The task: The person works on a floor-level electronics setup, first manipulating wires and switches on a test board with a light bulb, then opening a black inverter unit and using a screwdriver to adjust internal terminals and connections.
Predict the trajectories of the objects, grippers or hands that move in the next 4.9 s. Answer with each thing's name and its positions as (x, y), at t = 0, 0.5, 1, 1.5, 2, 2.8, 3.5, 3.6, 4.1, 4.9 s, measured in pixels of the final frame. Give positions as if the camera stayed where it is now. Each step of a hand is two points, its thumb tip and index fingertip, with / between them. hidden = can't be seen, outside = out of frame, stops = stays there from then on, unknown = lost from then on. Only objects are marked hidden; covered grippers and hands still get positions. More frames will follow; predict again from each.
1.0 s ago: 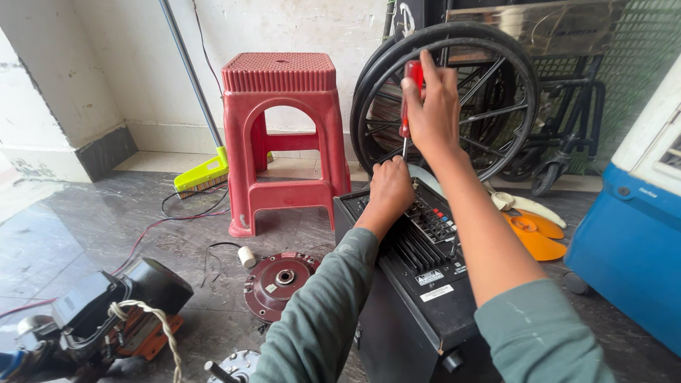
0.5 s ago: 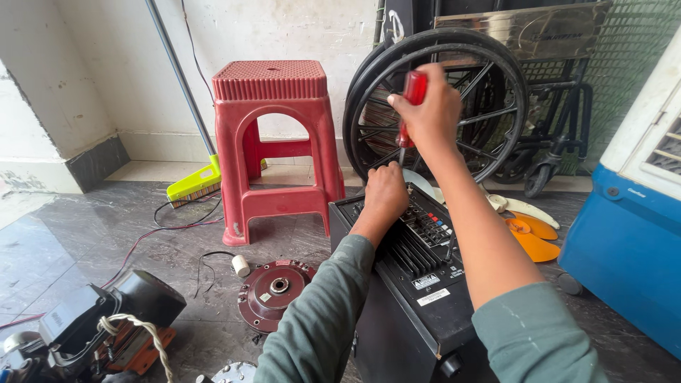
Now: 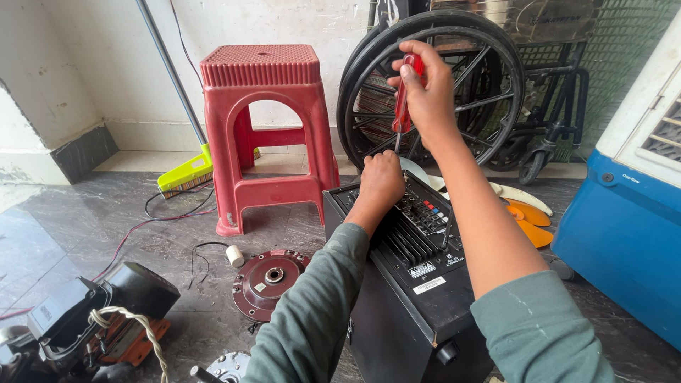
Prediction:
red-handled screwdriver: (403, 110) (394, 109) (395, 109) (387, 107) (389, 109) (403, 111) (392, 111) (391, 110) (402, 113) (391, 108)
left hand: (397, 169)/(392, 162) (400, 145)/(401, 155) (401, 145)/(401, 152) (397, 144)/(398, 152) (394, 152)/(397, 159) (404, 167)/(399, 162) (395, 159)/(400, 155) (395, 160)/(400, 156) (399, 161)/(402, 160) (396, 158)/(391, 159)
right hand: (397, 67)/(405, 47) (385, 71)/(403, 51) (387, 67)/(399, 59) (382, 73)/(382, 65) (393, 69)/(383, 64) (378, 77)/(403, 79) (374, 76)/(400, 68) (379, 72)/(387, 65) (378, 80)/(394, 72) (377, 81)/(399, 80)

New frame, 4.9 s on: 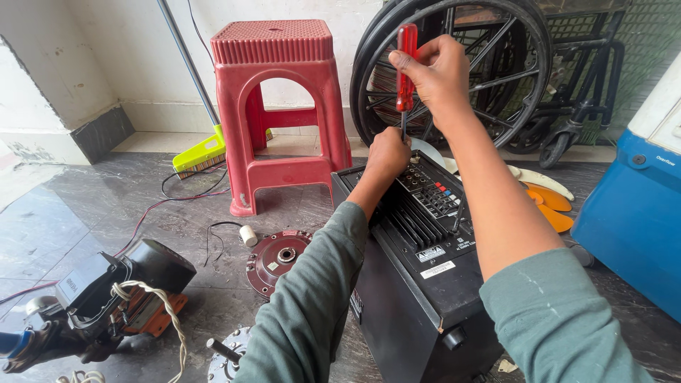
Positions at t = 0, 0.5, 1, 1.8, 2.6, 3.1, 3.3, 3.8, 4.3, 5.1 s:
red-handled screwdriver: (405, 85) (404, 88) (410, 85) (407, 88) (420, 85) (425, 82) (456, 82) (457, 128) hidden hidden
black speaker box with control panel: (416, 266) (416, 266) (416, 266) (416, 266) (416, 266) (421, 263) (417, 274) (417, 274) (421, 276) (459, 287)
left hand: (409, 138)/(405, 140) (411, 138)/(404, 140) (411, 140)/(405, 141) (413, 142)/(407, 144) (416, 143)/(408, 144) (420, 146)/(415, 141) (409, 156)/(407, 147) (401, 153)/(404, 145) (372, 127)/(375, 125) (404, 148)/(420, 177)
right hand: (392, 56)/(415, 55) (401, 58)/(397, 50) (403, 60)/(412, 53) (396, 62)/(395, 56) (411, 75)/(414, 67) (413, 66)/(430, 58) (452, 47)/(471, 42) (447, 131)/(459, 111) (412, 144)/(425, 144) (459, 146)/(467, 156)

